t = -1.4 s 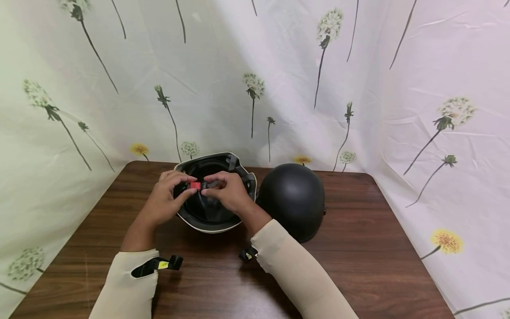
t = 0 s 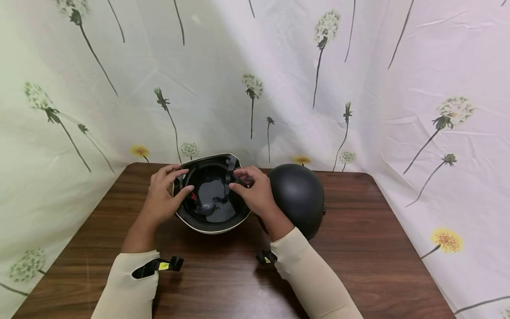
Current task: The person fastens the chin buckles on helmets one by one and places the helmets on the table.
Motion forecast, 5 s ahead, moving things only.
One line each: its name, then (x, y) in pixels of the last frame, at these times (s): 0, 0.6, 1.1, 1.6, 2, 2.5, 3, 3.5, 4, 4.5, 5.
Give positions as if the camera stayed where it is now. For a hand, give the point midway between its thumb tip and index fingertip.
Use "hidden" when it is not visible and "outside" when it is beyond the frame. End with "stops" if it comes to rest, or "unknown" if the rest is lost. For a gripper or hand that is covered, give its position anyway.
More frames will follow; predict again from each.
cream helmet: (212, 194) (213, 193) (211, 194) (211, 198) (218, 199) (223, 198) (222, 199) (227, 200) stops
left hand: (180, 179) (181, 179) (178, 180) (181, 186) (186, 191) (187, 187) (183, 166) (186, 168) (200, 158) (208, 161) (205, 162)
right hand: (222, 179) (231, 177) (222, 185) (215, 192) (206, 193) (201, 189) (203, 186) (205, 182) (207, 181) (207, 186) (206, 211)

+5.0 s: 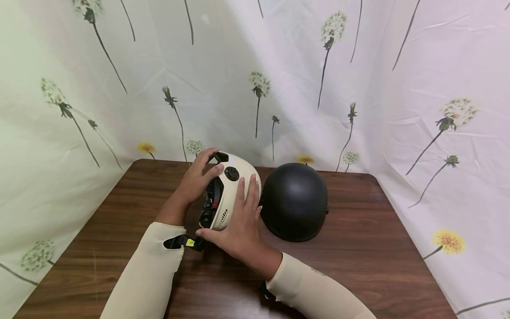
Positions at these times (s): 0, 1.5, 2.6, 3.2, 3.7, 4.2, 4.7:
cream helmet: (231, 195) (226, 193) (219, 195) (215, 195) (212, 198) (211, 203) (214, 204)
left hand: (210, 157) (188, 161) (174, 171) (166, 172) (164, 177) (167, 180) (172, 180)
right hand: (210, 203) (198, 211) (187, 221) (190, 224) (197, 222) (206, 213) (207, 214)

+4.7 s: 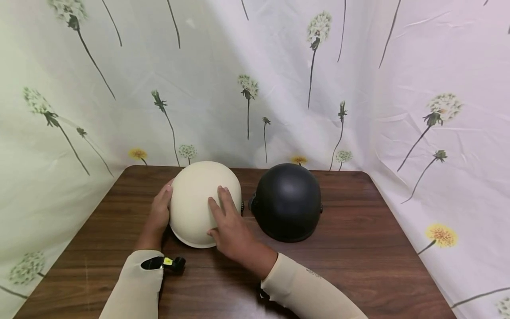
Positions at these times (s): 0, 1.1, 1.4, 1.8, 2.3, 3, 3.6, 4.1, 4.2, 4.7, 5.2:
left hand: (164, 181) (187, 178) (188, 181) (191, 177) (191, 175) (213, 183) (238, 196) (252, 195) (255, 194) (265, 196) (265, 199)
right hand: (198, 215) (205, 209) (207, 208) (209, 205) (215, 204) (249, 200) (282, 199) (295, 195) (296, 194) (300, 193) (302, 195)

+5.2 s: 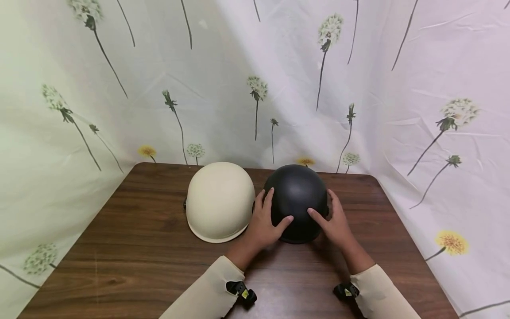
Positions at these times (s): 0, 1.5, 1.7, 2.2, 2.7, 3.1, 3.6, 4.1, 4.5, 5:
right hand: (309, 198) (313, 197) (313, 197) (307, 201) (303, 204) (303, 205) (301, 205) (295, 209) (292, 211) (286, 218)

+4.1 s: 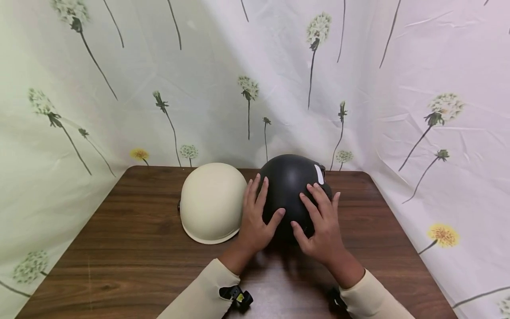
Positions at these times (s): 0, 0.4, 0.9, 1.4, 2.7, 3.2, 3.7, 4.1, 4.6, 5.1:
right hand: (287, 207) (285, 209) (279, 216) (281, 213) (328, 182) (333, 180) (333, 187) (329, 193) (325, 194) (329, 190)

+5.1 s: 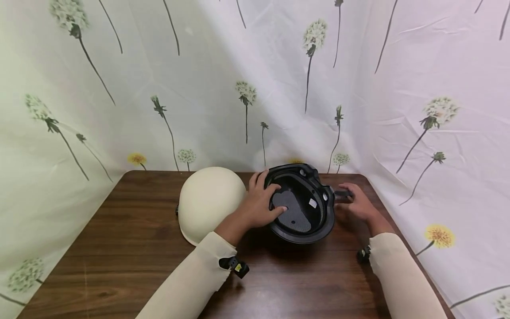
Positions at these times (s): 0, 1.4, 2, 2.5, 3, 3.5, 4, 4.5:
right hand: (327, 194) (350, 167) (346, 166) (338, 164) (344, 162) (328, 169) (328, 171) (316, 171)

